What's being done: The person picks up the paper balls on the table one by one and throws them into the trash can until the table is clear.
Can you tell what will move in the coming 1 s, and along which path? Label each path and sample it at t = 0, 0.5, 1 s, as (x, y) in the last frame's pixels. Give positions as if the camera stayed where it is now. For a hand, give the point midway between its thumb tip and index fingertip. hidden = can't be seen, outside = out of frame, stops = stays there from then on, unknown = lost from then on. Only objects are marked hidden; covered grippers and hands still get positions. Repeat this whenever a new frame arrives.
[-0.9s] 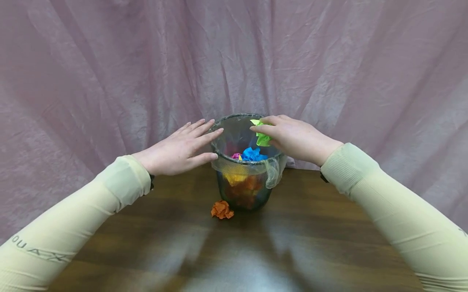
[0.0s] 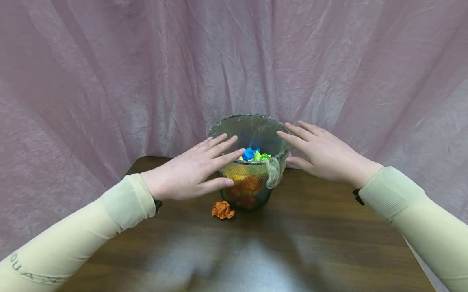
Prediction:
left hand: (236, 167) (266, 230) unknown
right hand: (280, 147) (299, 172) unknown

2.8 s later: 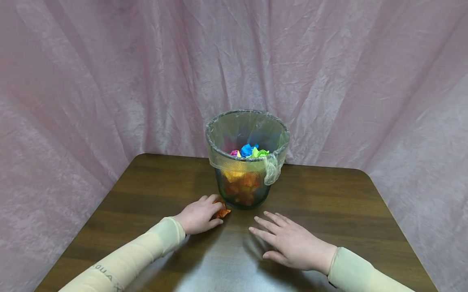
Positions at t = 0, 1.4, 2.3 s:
orange crumpled paper ball: (222, 210) (200, 212) hidden
left hand: (221, 216) (203, 211) unknown

